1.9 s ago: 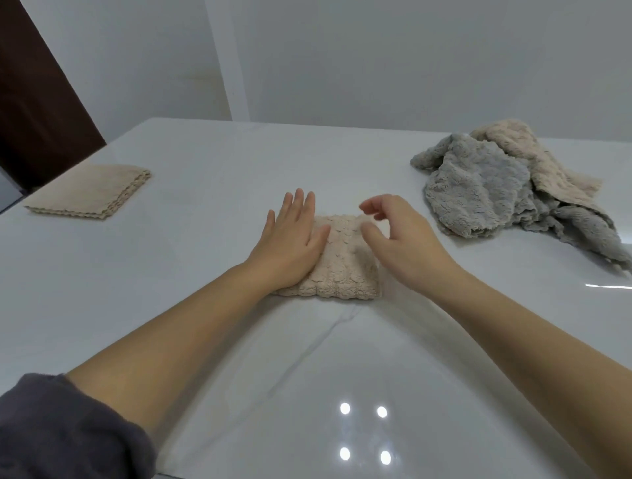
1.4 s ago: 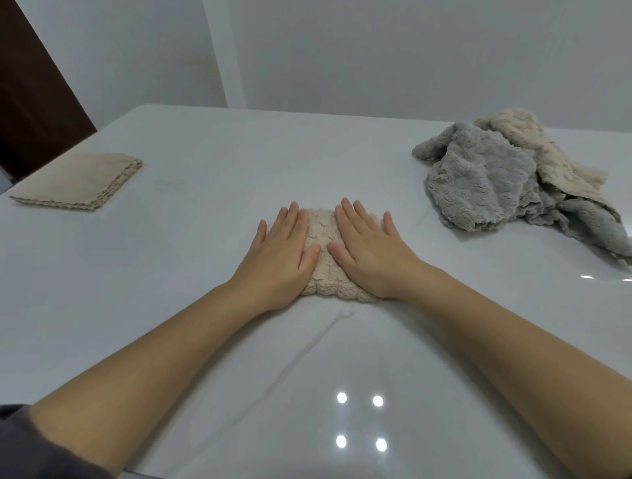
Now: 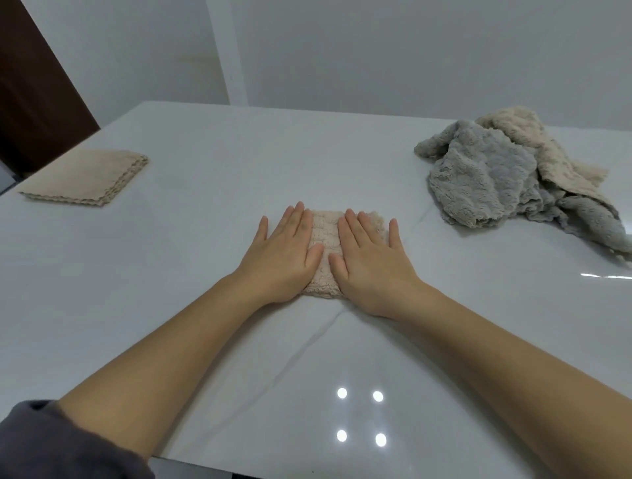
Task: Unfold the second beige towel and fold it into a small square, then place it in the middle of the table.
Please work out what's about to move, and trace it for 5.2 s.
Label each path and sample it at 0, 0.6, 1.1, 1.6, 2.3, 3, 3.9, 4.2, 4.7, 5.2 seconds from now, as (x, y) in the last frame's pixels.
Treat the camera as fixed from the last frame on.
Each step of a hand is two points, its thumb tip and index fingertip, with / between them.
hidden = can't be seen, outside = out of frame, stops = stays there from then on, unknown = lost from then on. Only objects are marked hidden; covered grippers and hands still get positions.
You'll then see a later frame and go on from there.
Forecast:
beige textured towel: (329, 253) (330, 257) (322, 272) (322, 271) (309, 273) (323, 273) (267, 206) (265, 200) (263, 179) (264, 129)
left hand: (316, 243)/(305, 209) (307, 288)/(295, 225) (312, 255)/(300, 217) (312, 260)/(298, 222) (292, 265)/(283, 227) (278, 241)/(268, 236) (234, 163)/(230, 155) (245, 223)/(254, 180) (243, 199)/(258, 170) (241, 140)/(248, 121)
right hand: (333, 249)/(344, 216) (337, 240)/(342, 219) (331, 256)/(334, 219) (334, 260)/(335, 224) (314, 264)/(313, 228) (324, 227)/(327, 221) (306, 174)/(312, 168) (287, 220)/(294, 174) (285, 204)/(282, 173) (279, 145)/(279, 127)

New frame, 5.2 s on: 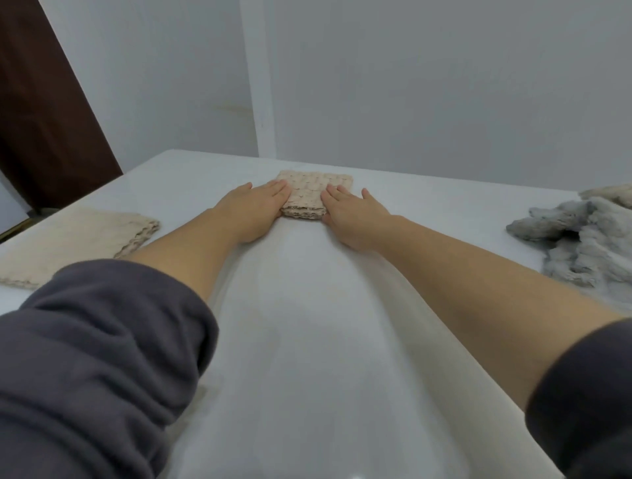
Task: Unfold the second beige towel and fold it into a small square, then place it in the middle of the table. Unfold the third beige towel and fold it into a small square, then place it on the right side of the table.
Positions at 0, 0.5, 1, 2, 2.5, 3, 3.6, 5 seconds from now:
beige textured towel: (612, 194) (612, 194) (612, 194) outside (538, 273) (465, 298) (426, 256) (422, 441)
left hand: (279, 204)/(288, 181) (280, 194)/(278, 163) (411, 271)/(404, 218) (522, 345)/(503, 298) (511, 344)/(502, 304) (427, 295)/(430, 297) (316, 175)/(339, 162) (304, 293)/(301, 293)
right hand: (327, 213)/(326, 189) (327, 199)/(333, 181) (486, 252)/(483, 218) outside outside/(580, 241) (525, 292)/(499, 269) outside (482, 335)/(484, 349)

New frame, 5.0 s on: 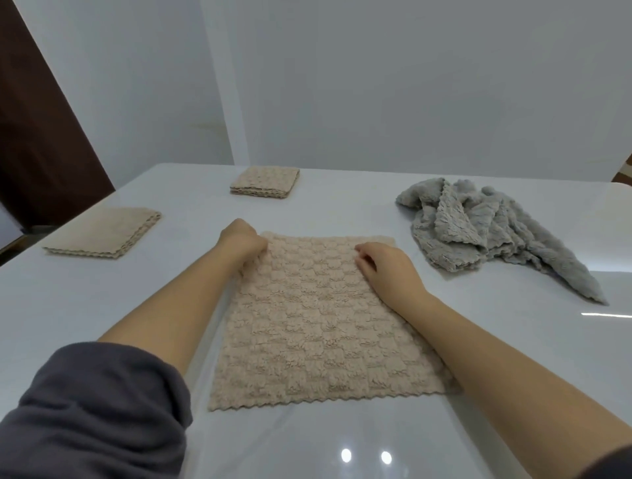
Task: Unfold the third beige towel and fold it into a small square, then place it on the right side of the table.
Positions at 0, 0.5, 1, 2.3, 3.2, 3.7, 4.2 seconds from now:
left hand: (259, 245)/(256, 242) (319, 266)/(308, 241) (298, 269)/(287, 244) (276, 320)/(258, 282) (265, 321)/(251, 284) (262, 322)/(250, 285) (224, 329)/(203, 292)
right hand: (361, 257)/(364, 266) (356, 264)/(366, 240) (360, 267)/(372, 242) (361, 267)/(373, 243) (360, 277)/(371, 252) (294, 328)/(304, 287) (391, 323)/(404, 288)

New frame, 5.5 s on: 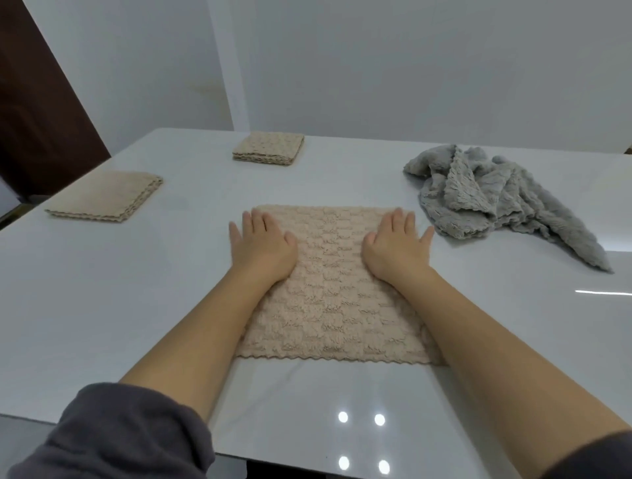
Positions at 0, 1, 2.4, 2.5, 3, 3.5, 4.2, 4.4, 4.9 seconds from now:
beige textured towel: (331, 278) (331, 278) (331, 282) (331, 280) (333, 276) (333, 245) (333, 241) stops
left hand: (283, 231)/(264, 208) (299, 225)/(290, 200) (259, 338)/(267, 334) (242, 334)/(263, 324) (234, 300)/(244, 303) (256, 214)/(261, 218) (266, 203)/(259, 207) (268, 208)/(267, 207) (263, 208)/(263, 189)
right hand: (375, 232)/(392, 210) (358, 229)/(366, 202) (399, 335)/(381, 321) (418, 331)/(389, 314) (429, 297)/(421, 298) (411, 217)/(409, 228) (397, 205)/(397, 204) (396, 209)/(398, 206) (397, 211)/(394, 200)

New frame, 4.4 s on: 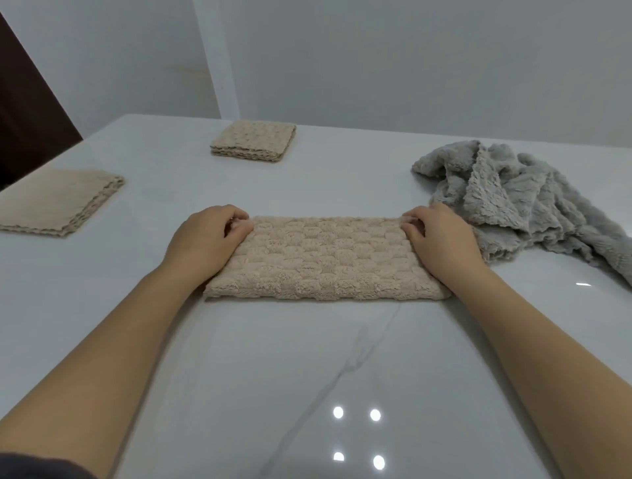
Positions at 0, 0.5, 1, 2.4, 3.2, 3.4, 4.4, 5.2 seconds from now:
beige textured towel: (327, 258) (325, 256) (327, 249) (325, 264) (321, 264) (320, 272) stops
left hand: (248, 218)/(247, 217) (241, 220)/(239, 197) (234, 188)/(221, 213) (227, 212)/(226, 222) (324, 251)/(314, 216) (265, 250)/(252, 218) (272, 261)/(264, 227) (271, 263)/(264, 226)
right hand: (404, 220)/(406, 216) (406, 223)/(403, 211) (420, 202)/(436, 211) (408, 216)/(417, 225) (396, 225)/(407, 211) (395, 225)/(406, 214) (291, 258)/(299, 219) (365, 262)/(378, 227)

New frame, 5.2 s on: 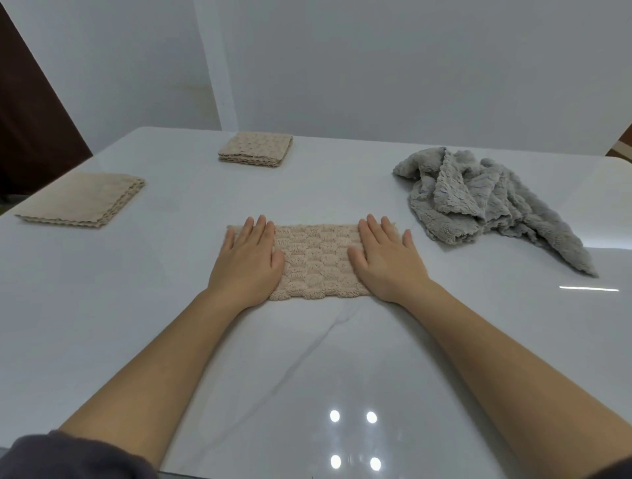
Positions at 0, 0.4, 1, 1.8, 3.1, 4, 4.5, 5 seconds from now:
left hand: (275, 246)/(268, 218) (331, 214)/(325, 173) (274, 234)/(271, 219) (250, 239)/(243, 216) (307, 250)/(302, 223) (280, 234)/(266, 199) (308, 250)/(308, 221) (263, 249)/(238, 229)
right hand: (353, 244)/(363, 218) (360, 246)/(371, 219) (361, 246)/(371, 219) (285, 243)/(299, 214) (321, 254)/(324, 226) (353, 242)/(365, 207) (318, 253)/(318, 223) (354, 249)/(378, 224)

